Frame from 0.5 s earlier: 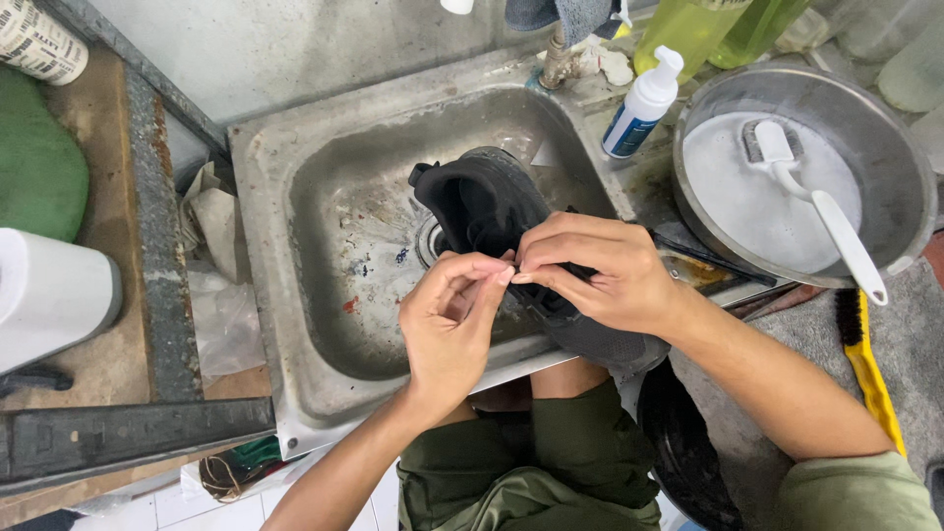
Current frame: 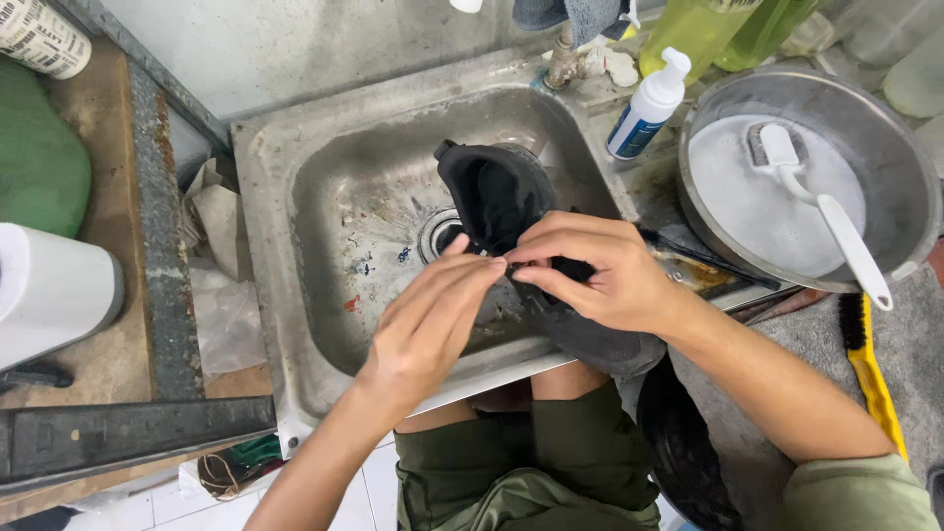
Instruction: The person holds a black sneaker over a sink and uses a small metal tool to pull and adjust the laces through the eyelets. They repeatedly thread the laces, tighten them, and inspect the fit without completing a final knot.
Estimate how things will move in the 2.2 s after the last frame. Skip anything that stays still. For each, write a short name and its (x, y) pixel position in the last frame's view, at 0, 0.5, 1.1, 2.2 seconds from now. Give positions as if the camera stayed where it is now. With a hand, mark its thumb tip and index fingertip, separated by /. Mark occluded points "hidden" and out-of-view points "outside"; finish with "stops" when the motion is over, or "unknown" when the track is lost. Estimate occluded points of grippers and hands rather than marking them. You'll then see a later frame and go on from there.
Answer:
black sneaker: (543, 254) (536, 255) (529, 263) (520, 266)
left hand: (492, 283)/(510, 263) (483, 288)/(475, 297) (485, 298)/(494, 290) (498, 324)/(508, 322)
right hand: (518, 262)/(506, 264) (510, 273)/(500, 282) (509, 293)/(509, 297) (521, 317)/(513, 321)

